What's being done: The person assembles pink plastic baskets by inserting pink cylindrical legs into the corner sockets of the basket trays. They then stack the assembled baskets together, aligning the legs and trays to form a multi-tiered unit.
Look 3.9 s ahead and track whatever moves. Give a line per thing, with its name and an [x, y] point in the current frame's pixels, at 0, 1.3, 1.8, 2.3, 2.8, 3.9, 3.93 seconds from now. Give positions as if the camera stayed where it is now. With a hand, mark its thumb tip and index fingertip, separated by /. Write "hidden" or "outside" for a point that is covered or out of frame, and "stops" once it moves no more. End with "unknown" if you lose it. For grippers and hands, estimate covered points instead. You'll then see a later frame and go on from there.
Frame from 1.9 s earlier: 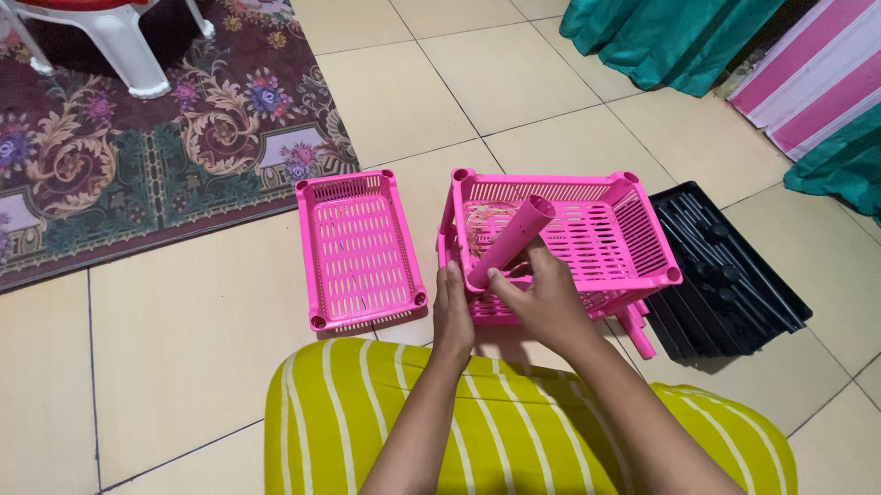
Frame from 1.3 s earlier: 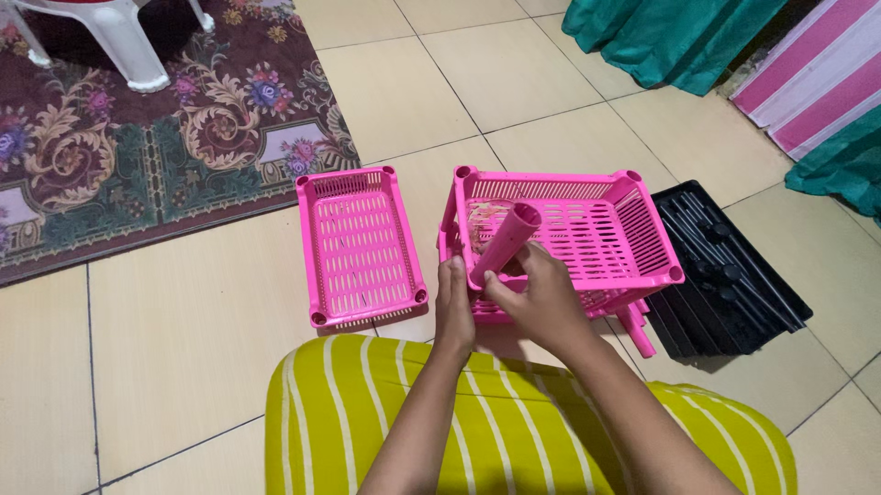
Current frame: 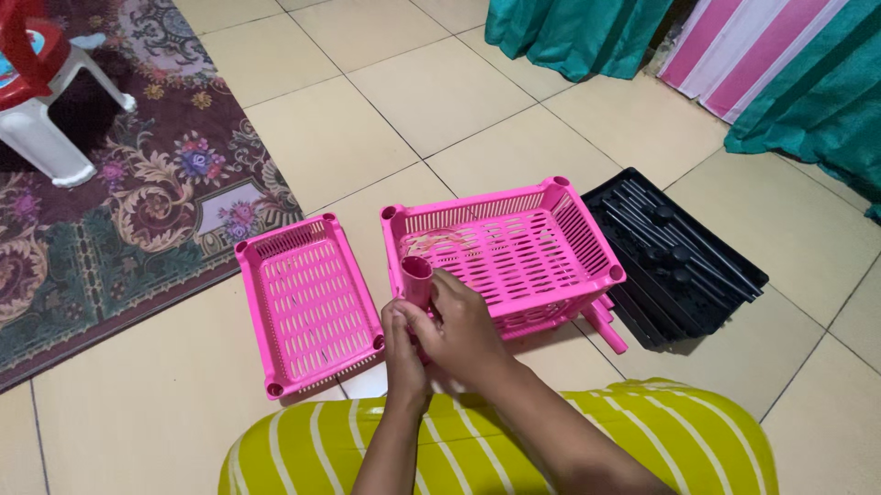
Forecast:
pink tiered basket rack: [496, 264] [491, 260] [470, 264] [468, 264] [462, 247] stops
pink cylindrical leg: [416, 286] [403, 286] [367, 283] [367, 283] [343, 225] [352, 207] [352, 207]
pink cylindrical leg: [604, 329] [604, 329] [604, 329] [580, 320] [647, 257] [602, 251] [598, 254]
left hand: [393, 314]/[410, 301] [416, 304]/[399, 291] [356, 312]/[358, 295] [482, 329]/[485, 293] [464, 276]/[458, 272] [555, 314]/[540, 291] [555, 314]/[540, 291]
right hand: [404, 306]/[413, 294] [392, 307]/[402, 285] [652, 234]/[657, 230] [596, 337]/[601, 318] [625, 286]/[626, 281] [564, 279]/[582, 265] [562, 281]/[579, 267]

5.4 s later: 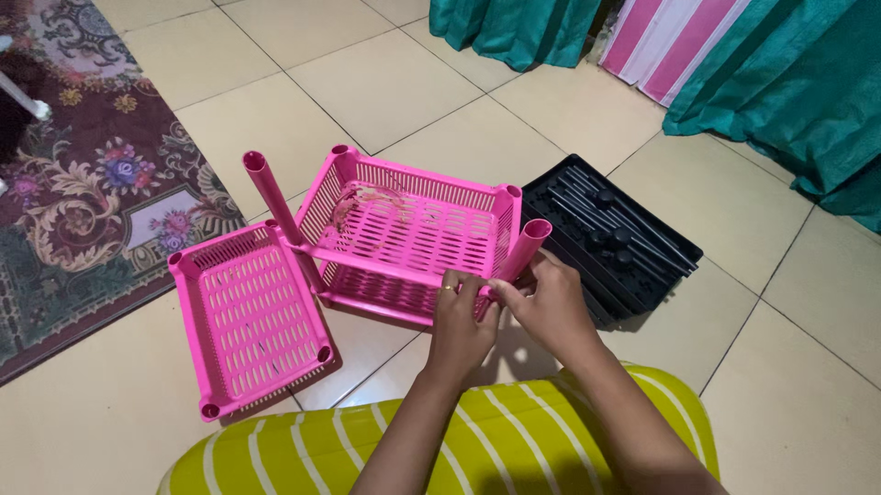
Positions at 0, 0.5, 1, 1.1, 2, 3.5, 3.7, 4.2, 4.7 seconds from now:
pink tiered basket rack: [410, 239] [398, 227] [364, 234] [360, 236] [374, 239] [374, 245] [376, 244] [376, 243] [377, 236]
pink cylindrical leg: [274, 199] [268, 147] [273, 101] [280, 106] stops
pink cylindrical leg: [520, 256] [448, 275] [283, 277] stops
pink cylindrical leg: [533, 280] [533, 280] [530, 274] [526, 274] [508, 244] [459, 259] stops
left hand: [495, 303]/[487, 282] [456, 311]/[431, 297] [327, 314]/[249, 309] [328, 326]/[256, 333] [447, 311]/[433, 292] [446, 315]/[438, 296] [446, 315]/[438, 297] [444, 315]/[438, 298] [457, 319]/[431, 299]
right hand: [493, 284]/[505, 261] [559, 281]/[568, 272] [542, 307]/[557, 288] [540, 307]/[556, 291] [482, 264]/[481, 251] [444, 293]/[455, 280] [443, 295]/[454, 282] [446, 300]/[459, 286] [473, 291]/[479, 259]

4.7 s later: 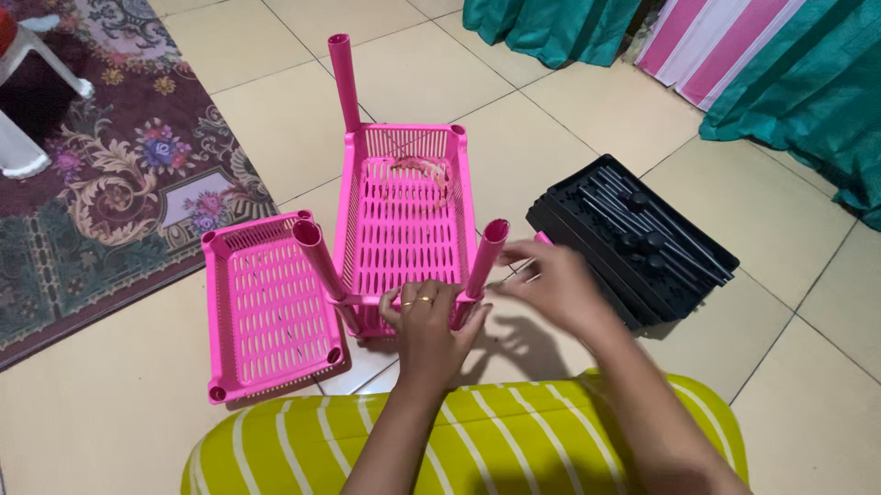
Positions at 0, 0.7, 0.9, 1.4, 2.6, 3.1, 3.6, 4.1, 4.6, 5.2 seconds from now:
pink tiered basket rack: [405, 227] [423, 228] [420, 243] [403, 234] [396, 239] [397, 238] stops
pink cylindrical leg: [346, 84] [436, 77] [457, 92] [474, 102] stops
pink cylindrical leg: [321, 261] [286, 201] [277, 192] [269, 148] stops
pink cylindrical leg: [485, 258] [401, 288] [365, 300] [302, 261] stops
pink cylindrical leg: [546, 245] [547, 260] [544, 271] [621, 209] [536, 185] stops
left hand: [481, 315]/[456, 293] [415, 332]/[409, 308] [381, 339]/[382, 323] [283, 321]/[221, 296] [514, 243]/[499, 242] [512, 241]/[498, 243] [497, 247]/[488, 245] [324, 343]/[298, 331] [319, 334]/[298, 323] [284, 274]/[299, 258]
right hand: [498, 287]/[505, 255] [564, 288]/[571, 273] [564, 295]/[570, 289] [580, 218]/[572, 215] [518, 221]/[530, 209] [516, 224]/[530, 210] [515, 216]/[529, 201] [517, 277]/[525, 248] [485, 327]/[487, 302] [476, 300]/[479, 290]

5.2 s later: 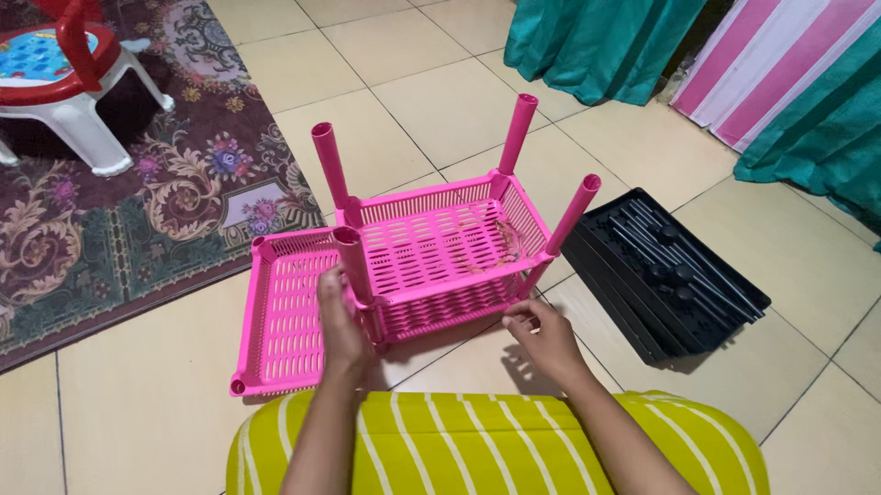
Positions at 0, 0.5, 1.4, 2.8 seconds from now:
pink tiered basket rack: [440, 256] [486, 246] [484, 249] [481, 250]
pink cylindrical leg: [516, 135] [527, 119] stops
pink cylindrical leg: [332, 166] [379, 195] [370, 193] [370, 193]
pink cylindrical leg: [355, 265] [464, 286] [457, 280] [437, 275]
pink cylindrical leg: [573, 214] [616, 180] [606, 185] [606, 185]
left hand: [332, 282]/[345, 269] [444, 290]/[443, 283] [443, 295]/[444, 290] [445, 249]/[458, 275]
right hand: [506, 322]/[510, 313] [500, 295]/[542, 232] [437, 304]/[499, 194] [441, 313]/[414, 321]

